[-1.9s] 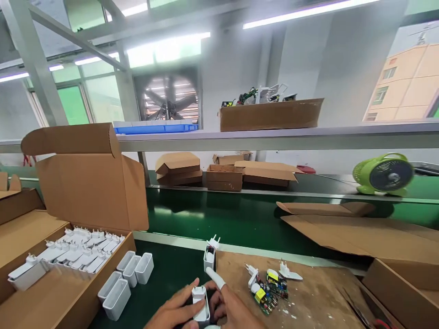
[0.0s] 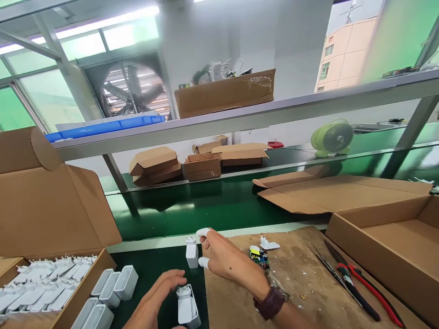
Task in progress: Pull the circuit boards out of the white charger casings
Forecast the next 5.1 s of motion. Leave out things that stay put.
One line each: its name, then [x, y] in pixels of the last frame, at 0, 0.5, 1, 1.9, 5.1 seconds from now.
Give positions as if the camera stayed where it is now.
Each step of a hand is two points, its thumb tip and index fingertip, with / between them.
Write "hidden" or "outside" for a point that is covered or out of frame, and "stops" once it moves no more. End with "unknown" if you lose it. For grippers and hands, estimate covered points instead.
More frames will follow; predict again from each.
white charger with plug: [187, 307] [187, 303] [177, 278] [179, 248] [179, 248]
white charger casing: [126, 281] [126, 281] [126, 281] hidden [180, 295]
left hand: [188, 323]/[186, 280] [187, 314]/[179, 289] [177, 285]/[170, 256] [163, 246]/[150, 223] [184, 327]/[176, 262]
right hand: [205, 269]/[197, 249] [202, 328]/[191, 298] [205, 266]/[198, 251] [205, 272]/[197, 270] unknown

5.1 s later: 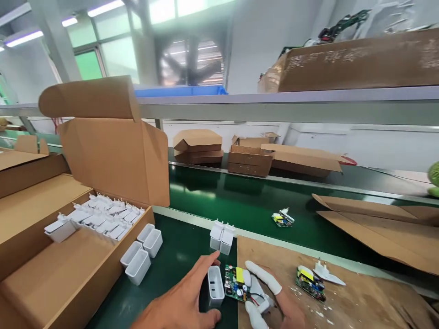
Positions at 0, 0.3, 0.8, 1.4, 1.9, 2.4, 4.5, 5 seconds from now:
white charger casing: [215, 286] [210, 282] [213, 289] [214, 289] [215, 290] [224, 300] hidden hidden
circuit board with plug cap: hidden [242, 280] [232, 296] [228, 296] [228, 295] [226, 299] hidden hidden
circuit board with plug cap: hidden hidden hidden hidden hidden hidden [340, 259] [356, 291]
left hand: [215, 318]/[216, 252] [215, 311]/[210, 250] [211, 301]/[221, 267] [208, 293]/[222, 267] [209, 293]/[224, 270] [218, 314]/[234, 281] [337, 275]/[339, 261] [358, 308]/[386, 310]

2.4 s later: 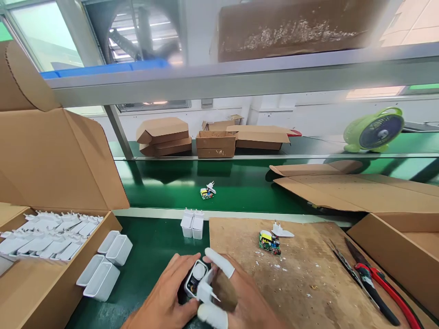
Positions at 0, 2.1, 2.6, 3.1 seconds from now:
white charger casing: [197, 280] hidden hidden [186, 268]
circuit board with plug cap: hidden [291, 213] [301, 236] [308, 278]
left hand: [194, 293]/[205, 259] [288, 226]/[290, 214] [302, 248]/[320, 243] [225, 292]/[221, 233]

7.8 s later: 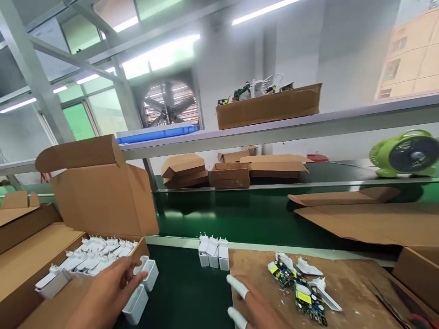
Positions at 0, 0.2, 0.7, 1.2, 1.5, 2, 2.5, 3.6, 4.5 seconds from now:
circuit board with plug cap: [309, 302] [278, 275] [307, 312] outside [227, 295] [228, 285] [220, 308] [218, 308] [216, 307]
white charger casing: [136, 304] [133, 306] [208, 307] [209, 315] [209, 310] [199, 309] [203, 302] [205, 305] [203, 307]
left hand: [142, 272]/[140, 267] [122, 315]/[128, 313] [213, 324]/[216, 328] outside/[212, 284] outside/[206, 274] outside/[205, 280] [198, 317]/[208, 272] [204, 313]/[210, 280] [208, 319]/[210, 285]

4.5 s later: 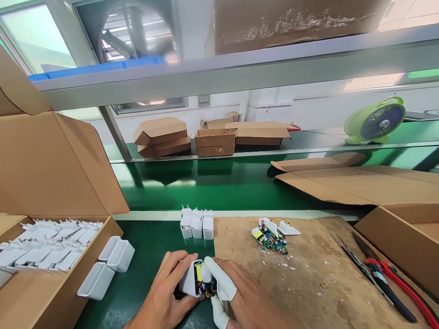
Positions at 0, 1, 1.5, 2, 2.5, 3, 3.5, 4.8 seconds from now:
right hand: [227, 305]/[201, 264] [229, 300]/[202, 268] [228, 302]/[202, 267] [231, 304]/[205, 263] [220, 300]/[204, 264] stops

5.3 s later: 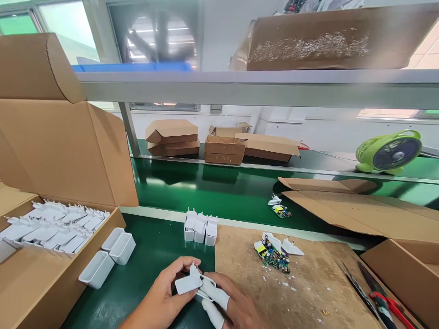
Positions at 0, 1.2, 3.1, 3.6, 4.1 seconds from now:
white charger casing: [189, 283] [195, 271] hidden [181, 227] [181, 227]
circuit board with plug cap: [280, 209] [280, 209] [252, 214] [328, 325] outside
left hand: [202, 286]/[202, 264] [195, 283]/[199, 276] [233, 215]/[231, 208] [236, 289]/[260, 265] [120, 252]/[126, 243]

